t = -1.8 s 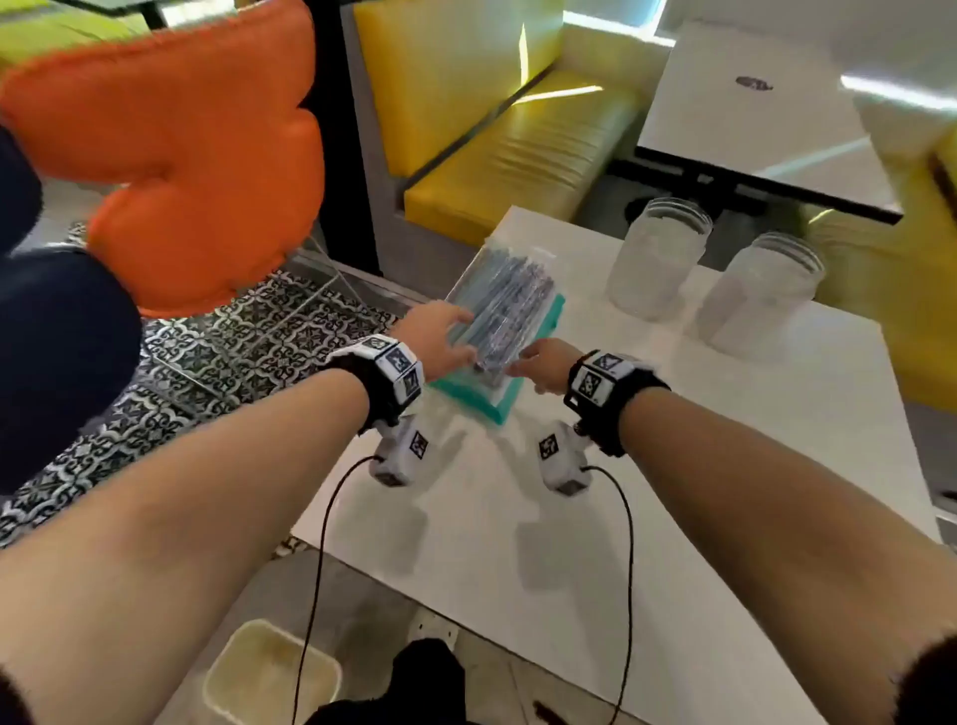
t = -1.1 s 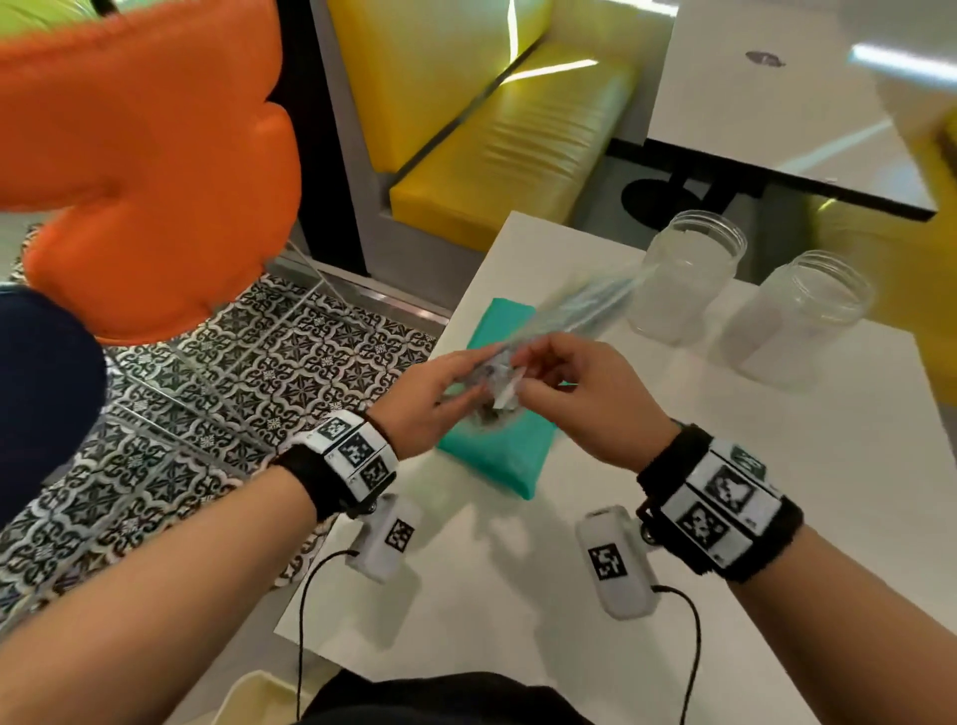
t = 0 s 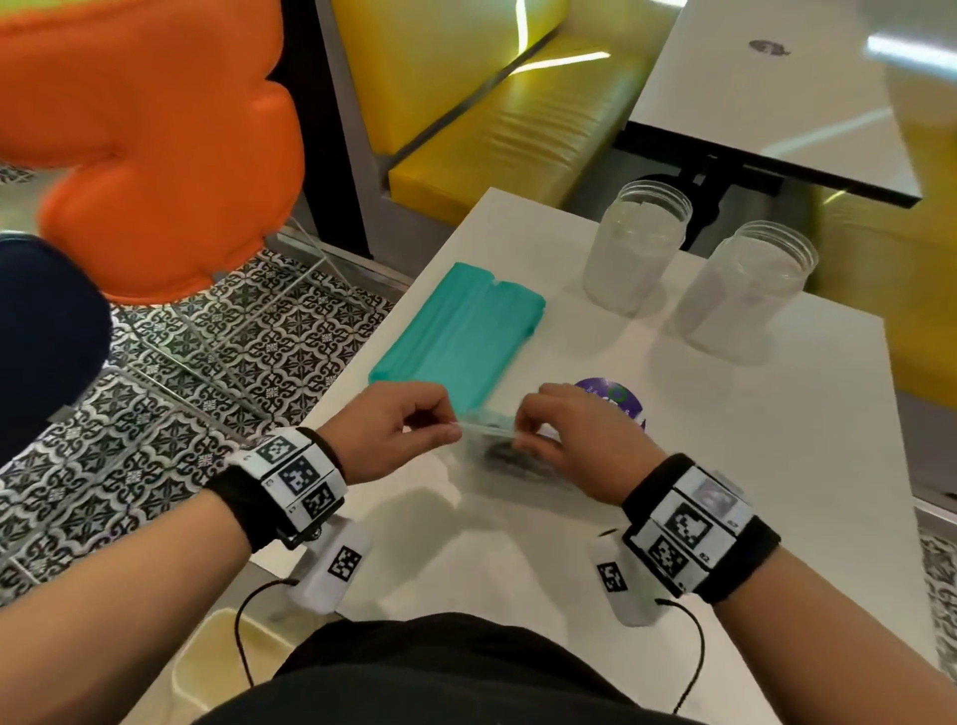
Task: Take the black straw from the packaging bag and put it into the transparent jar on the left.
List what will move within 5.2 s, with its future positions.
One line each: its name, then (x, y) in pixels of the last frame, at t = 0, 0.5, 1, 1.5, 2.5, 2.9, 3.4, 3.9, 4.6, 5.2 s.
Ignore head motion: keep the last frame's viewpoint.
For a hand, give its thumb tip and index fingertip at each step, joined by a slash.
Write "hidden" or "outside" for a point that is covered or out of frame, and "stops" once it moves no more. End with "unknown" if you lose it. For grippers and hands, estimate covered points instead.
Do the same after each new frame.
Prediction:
clear plastic zip bag: (505, 453) (526, 437) (508, 442) (523, 435) (557, 425) (554, 421) (517, 457) (507, 468) (521, 456) (507, 452)
transparent plastic jar: (636, 248) (636, 248) (636, 248) (636, 248) (629, 238) (605, 268) (570, 330) (542, 356) stops
bunch of wrapped black straws: hidden hidden hidden hidden hidden hidden hidden (506, 468) (709, 127) (561, 304)
left hand: (458, 430)/(446, 432) (424, 404)/(412, 392) (449, 395)/(423, 413) (442, 409)/(471, 402) (468, 398)/(487, 367) (460, 403)/(488, 370) (437, 450)/(462, 404) (437, 455)/(454, 404) (434, 431)/(453, 389) (436, 425)/(455, 386)
right hand: (515, 436)/(523, 435) (580, 426)/(576, 392) (539, 422)/(534, 419) (548, 441)/(552, 392) (621, 261)/(639, 205) (630, 268)/(614, 260) (546, 388)/(529, 356) (475, 479)/(481, 446) (658, 131)/(675, 113) (544, 329)/(609, 282)

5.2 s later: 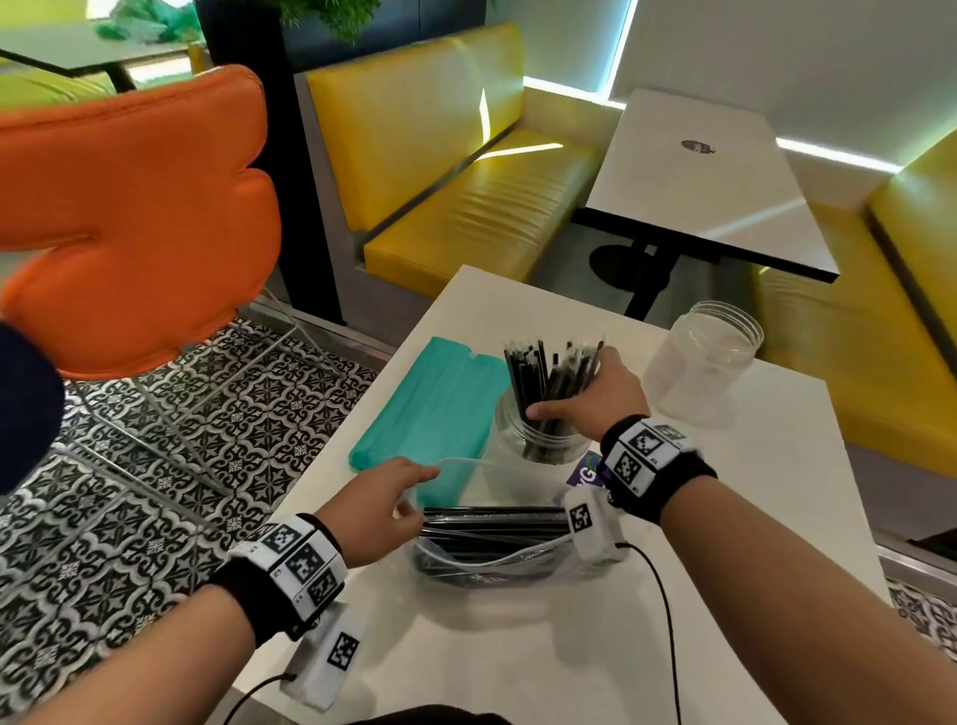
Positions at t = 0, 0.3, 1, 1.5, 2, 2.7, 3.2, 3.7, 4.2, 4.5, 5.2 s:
clear plastic zip bag: (496, 535) (495, 538) (477, 537) (508, 536) (495, 536) (498, 534) (481, 540) (479, 542) (502, 544) (503, 540) (507, 533)
bunch of wrapped black straws: hidden hidden (494, 534) (622, 343) (546, 396) (533, 391) (545, 391) (545, 391) hidden hidden hidden
bunch of wrapped black straws: hidden hidden hidden hidden hidden hidden (484, 533) (493, 543) (540, 469) (569, 404) (565, 342)
left hand: (423, 510)/(441, 467) (426, 511)/(441, 465) (421, 527)/(440, 470) (425, 522)/(444, 464) (423, 524)/(440, 463) (422, 524)/(439, 464) (422, 525)/(440, 467) (418, 533)/(437, 471) (425, 515)/(443, 463) stops
right hand: (527, 409)/(584, 361) (527, 419)/(604, 331) (466, 551)/(471, 522) (579, 311)/(594, 289) (508, 377)/(532, 382) (534, 415)/(531, 412) (469, 523)/(473, 510) (462, 565)/(469, 530) (510, 473)/(513, 452) (533, 400)/(533, 381) (532, 343)/(529, 326)

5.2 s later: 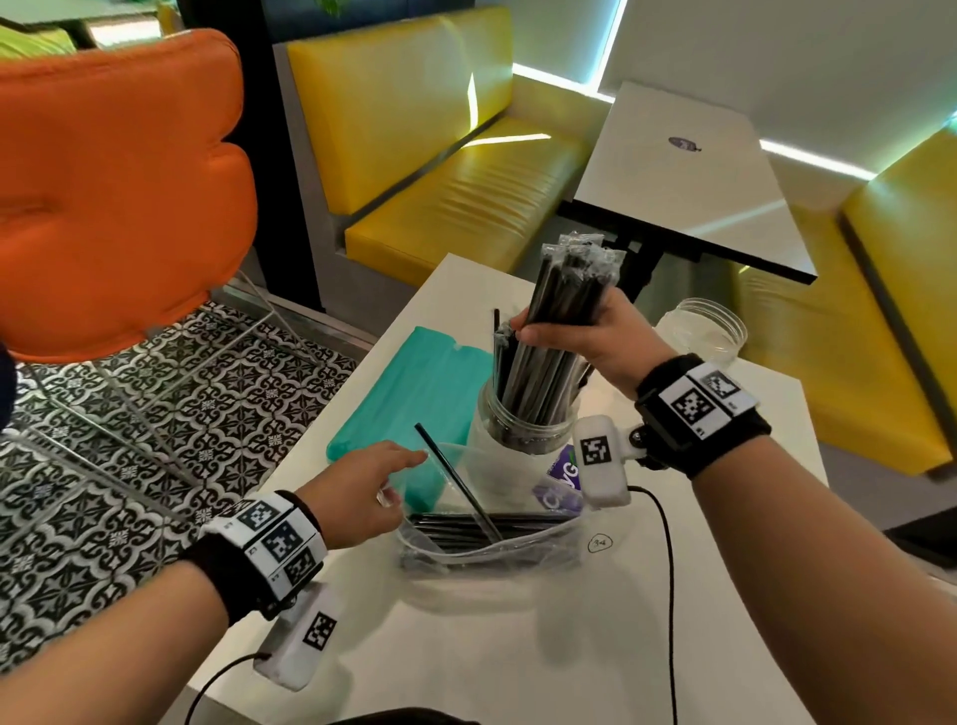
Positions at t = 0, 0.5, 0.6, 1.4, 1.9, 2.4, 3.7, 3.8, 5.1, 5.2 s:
clear plastic zip bag: (490, 531) (492, 533) (490, 534) (490, 531) (489, 532) (488, 530) (465, 532) (465, 536) (492, 533) (493, 532)
bunch of wrapped black straws: (556, 336) (560, 351) (560, 354) (541, 370) (523, 372) (521, 379) hidden hidden hidden hidden
bunch of wrapped black straws: hidden hidden hidden hidden hidden hidden (476, 537) (472, 540) (565, 335) (565, 332)
left hand: (404, 505)/(429, 451) (410, 505)/(434, 449) (411, 507)/(433, 450) (409, 501)/(434, 446) (409, 501)/(436, 446) (408, 503)/(431, 448) (410, 528)/(431, 472) (409, 531)/(431, 473) (402, 510)/(431, 463) (406, 509)/(432, 462)
right hand: (522, 337)/(520, 318) (529, 347)/(529, 335) (526, 348)/(533, 337) (577, 290)/(557, 304) (505, 337)/(510, 289) (486, 372)/(497, 312) (475, 572)/(447, 506) (463, 559)/(446, 505) (527, 349)/(528, 319) (528, 347)/(533, 319)

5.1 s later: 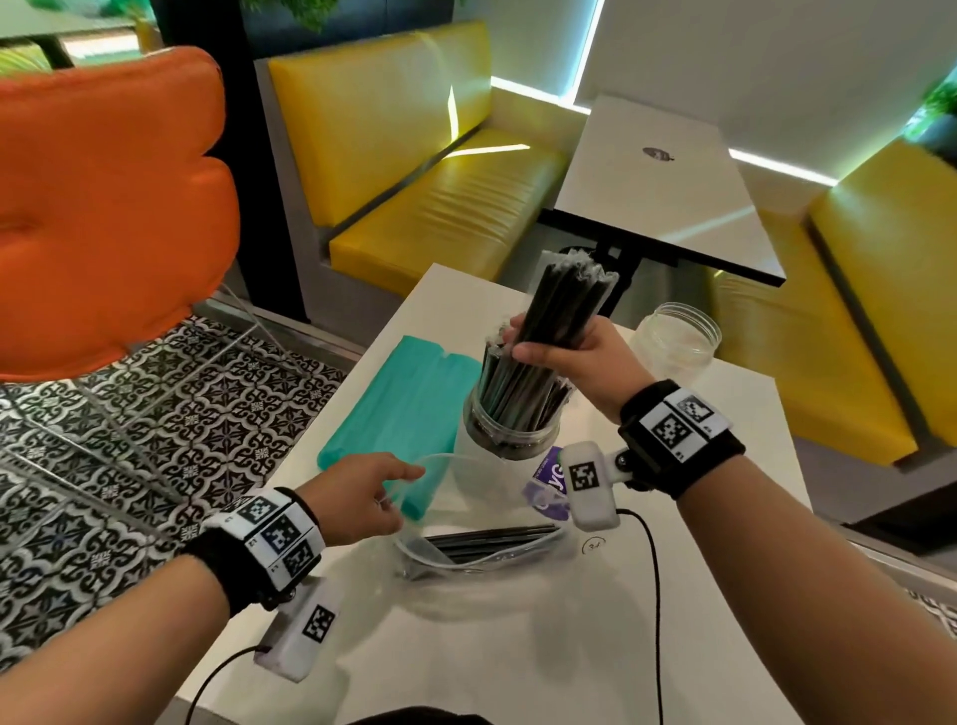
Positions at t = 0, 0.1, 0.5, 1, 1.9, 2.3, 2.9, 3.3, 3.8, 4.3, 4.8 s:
clear plastic zip bag: (484, 534) (485, 533) (482, 534) (482, 539) (478, 540) (480, 538) (463, 557) (459, 545) (477, 502) (502, 551) (507, 620)
bunch of wrapped black straws: (549, 341) (549, 338) (520, 379) (517, 377) (505, 392) (506, 393) hidden hidden hidden hidden hidden
bunch of wrapped black straws: (481, 544) (481, 544) (481, 544) (481, 544) (481, 544) (481, 544) (478, 565) (477, 539) (518, 495) (566, 511) (597, 360)
left hand: (397, 515)/(423, 468) (400, 514)/(425, 467) (399, 512)/(424, 468) (403, 516)/(425, 470) (407, 525)/(431, 476) (404, 520)/(429, 474) (405, 553)/(441, 506) (418, 565)/(428, 458) (448, 498)/(429, 509) (471, 566)/(454, 522) (436, 543)/(388, 499)
right hand: (514, 355)/(513, 326) (514, 353)/(518, 327) (480, 410)/(501, 368) (505, 380)/(527, 359) (470, 393)/(498, 309) (468, 413)/(477, 345) (456, 582)/(444, 536) (465, 553)/(459, 533) (494, 498)/(495, 481) (544, 497)/(545, 482) (568, 361)/(565, 331)

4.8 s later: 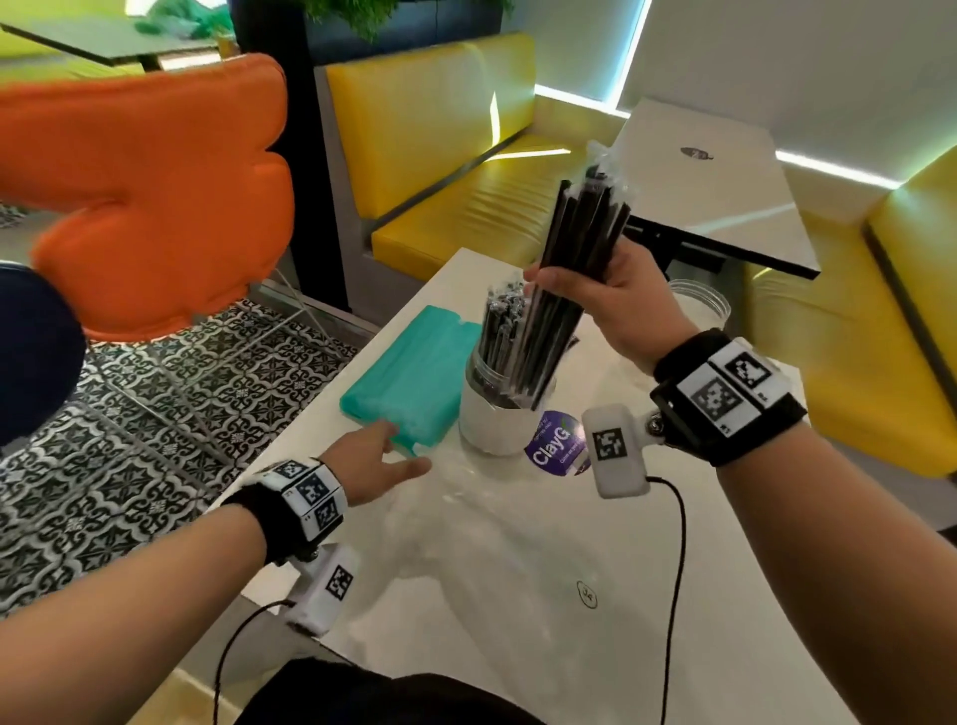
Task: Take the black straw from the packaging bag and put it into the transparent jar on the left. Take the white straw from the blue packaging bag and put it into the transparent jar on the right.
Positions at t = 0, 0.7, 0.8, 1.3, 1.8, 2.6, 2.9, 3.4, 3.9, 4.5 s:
teal bag of white straws: (413, 377) (413, 377) (413, 377) (413, 377) (413, 377) (413, 377) (413, 377) (413, 377) (425, 376) (439, 335)
transparent plastic jar: (501, 404) (508, 401) (510, 403) (510, 405) (510, 412) (509, 415) (525, 423) (526, 415) (555, 403) (555, 403)
bunch of wrapped black straws: (568, 284) (549, 264) (550, 264) (552, 302) (542, 333) (522, 342) (533, 345) (533, 344) hidden hidden
left hand: (431, 463)/(395, 430) (514, 379)/(530, 316) (510, 376)/(534, 320) (513, 380)/(527, 325) (521, 392)/(515, 333) (525, 393)/(513, 341) (527, 387)/(516, 349) (505, 372)/(499, 350) (396, 374)/(378, 353) (384, 375)/(386, 331)
right hand: (536, 275)/(542, 260) (526, 253)/(524, 240) (527, 254)/(526, 244) (517, 297)/(529, 285) (527, 272)/(581, 222) (512, 360)/(512, 301) (522, 354)/(525, 302) (520, 365)/(525, 299) (397, 377)/(432, 356) (414, 364)/(447, 334)

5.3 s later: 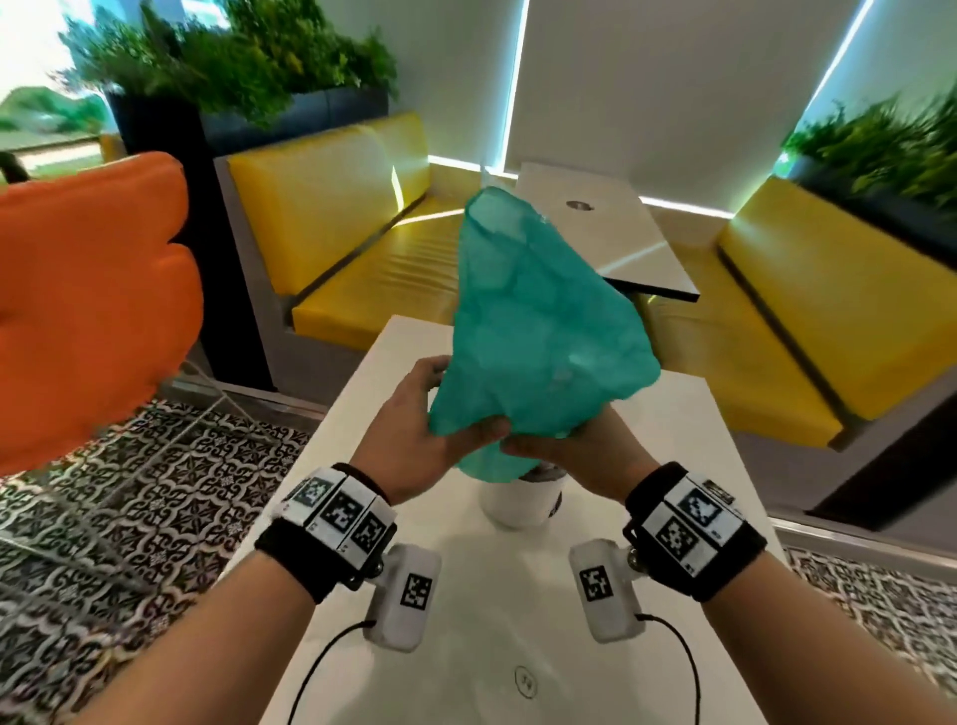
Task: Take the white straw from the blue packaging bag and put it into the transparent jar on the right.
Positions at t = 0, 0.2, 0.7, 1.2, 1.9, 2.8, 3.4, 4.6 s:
teal bag of white straws: (531, 336) (555, 409) (574, 534) (573, 550) (560, 545) (594, 504) (541, 478) (544, 525)
transparent plastic jar: (604, 367) (604, 367) (604, 367) (604, 367) (604, 367) (604, 367) (604, 373) (645, 447)
left hand: (506, 423)/(468, 365) (542, 474)/(523, 437) (575, 576)/(549, 515) (591, 593)/(550, 495) (589, 608)/(560, 522) (624, 522)/(584, 476) (578, 494)/(537, 456) (568, 537)/(544, 477)
right hand: (506, 449)/(516, 395) (546, 510)/(546, 443) (587, 628)/(580, 544) (570, 636)/(568, 543) (570, 582)/(573, 535) (657, 401)/(667, 370) (609, 364)/(622, 357) (574, 513)/(579, 464)

